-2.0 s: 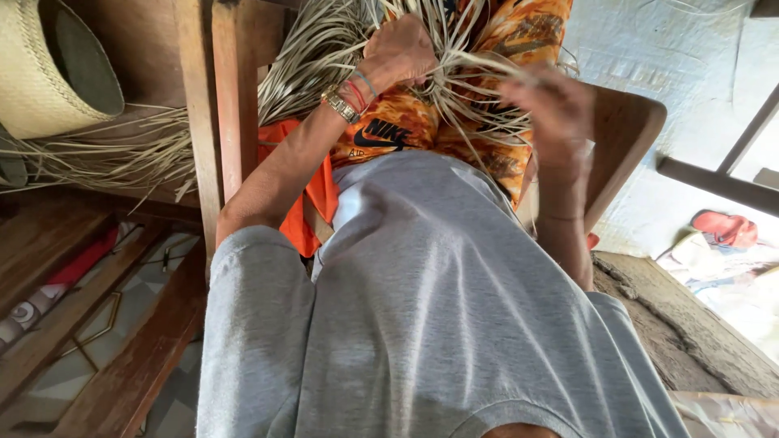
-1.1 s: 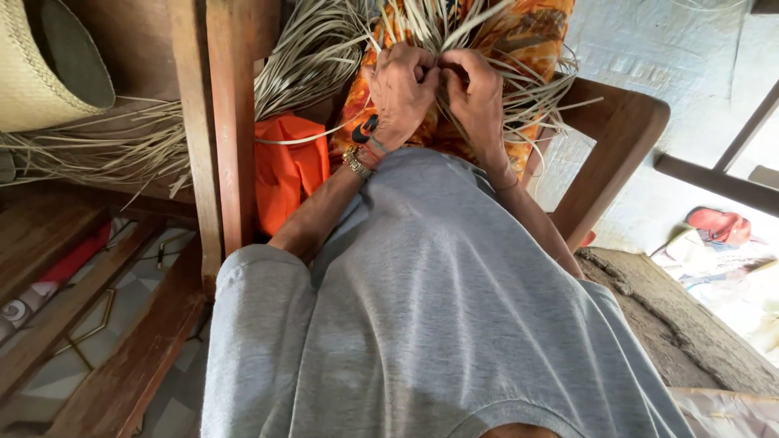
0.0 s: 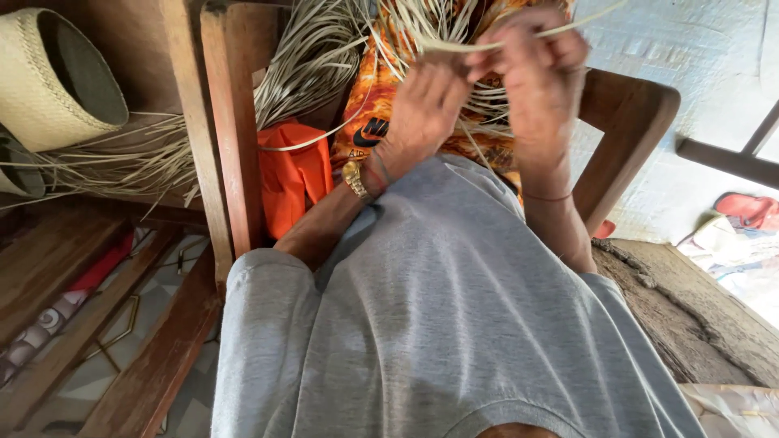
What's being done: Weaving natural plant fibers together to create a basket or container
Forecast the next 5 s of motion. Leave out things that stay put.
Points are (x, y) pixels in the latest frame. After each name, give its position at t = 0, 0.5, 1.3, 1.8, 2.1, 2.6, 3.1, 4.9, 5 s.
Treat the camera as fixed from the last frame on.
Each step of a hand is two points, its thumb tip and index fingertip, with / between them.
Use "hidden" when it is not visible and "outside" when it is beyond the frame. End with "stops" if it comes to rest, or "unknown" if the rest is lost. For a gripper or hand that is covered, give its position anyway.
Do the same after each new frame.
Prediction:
unfinished weaving of pale fiber strips: (446, 63) (431, 67) (436, 78) (438, 81) (442, 86) stops
left hand: (460, 80)/(464, 79) (409, 70)/(409, 71) (413, 79)/(418, 81) (422, 83)/(424, 82) (425, 86)/(426, 86) (429, 88)/(428, 87) stops
right hand: (501, 28)/(493, 40) (453, 60)/(444, 56) (434, 93)/(435, 90) (440, 93)/(451, 104) (448, 96)/(444, 101) (443, 94)/(446, 98) (450, 97)/(448, 100) (632, 88)/(565, 47) (683, 47)/(659, 49)

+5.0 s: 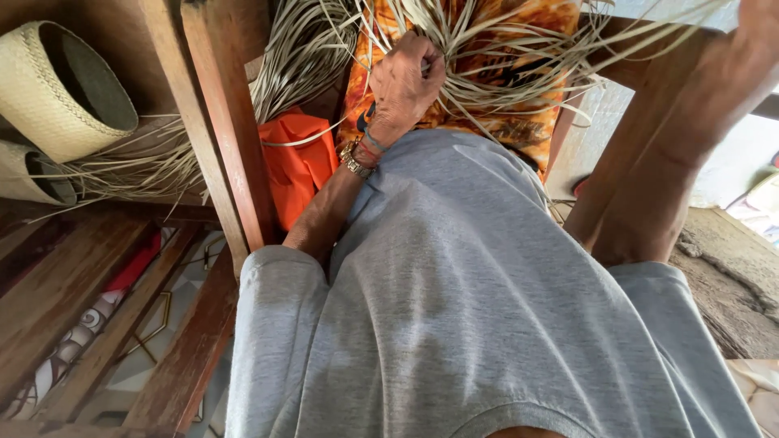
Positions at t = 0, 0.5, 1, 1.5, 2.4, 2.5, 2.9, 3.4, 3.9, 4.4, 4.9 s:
unfinished weaving of pale fiber strips: (446, 66) (439, 59) (429, 39) (428, 47) (435, 50) (435, 46) (429, 55) (433, 62) (437, 71) stops
left hand: (435, 60)/(428, 65) (419, 51)/(410, 57) (424, 56)/(418, 52) (424, 53)/(421, 51) (416, 27)/(419, 15) (409, 30)/(405, 21) (406, 54)/(405, 56) (418, 58)/(420, 60) (424, 62)/(419, 63) (426, 64)/(419, 65) (430, 70)/(426, 65)
right hand: outside (490, 43)/(506, 9) (442, 53)/(436, 45) (432, 56)/(440, 51) (521, 42)/(509, 48) (583, 26)/(585, 12) (442, 41)/(434, 42) (440, 68)/(439, 68) (450, 72)/(448, 73) (446, 69)/(440, 70) (448, 38)/(447, 48)

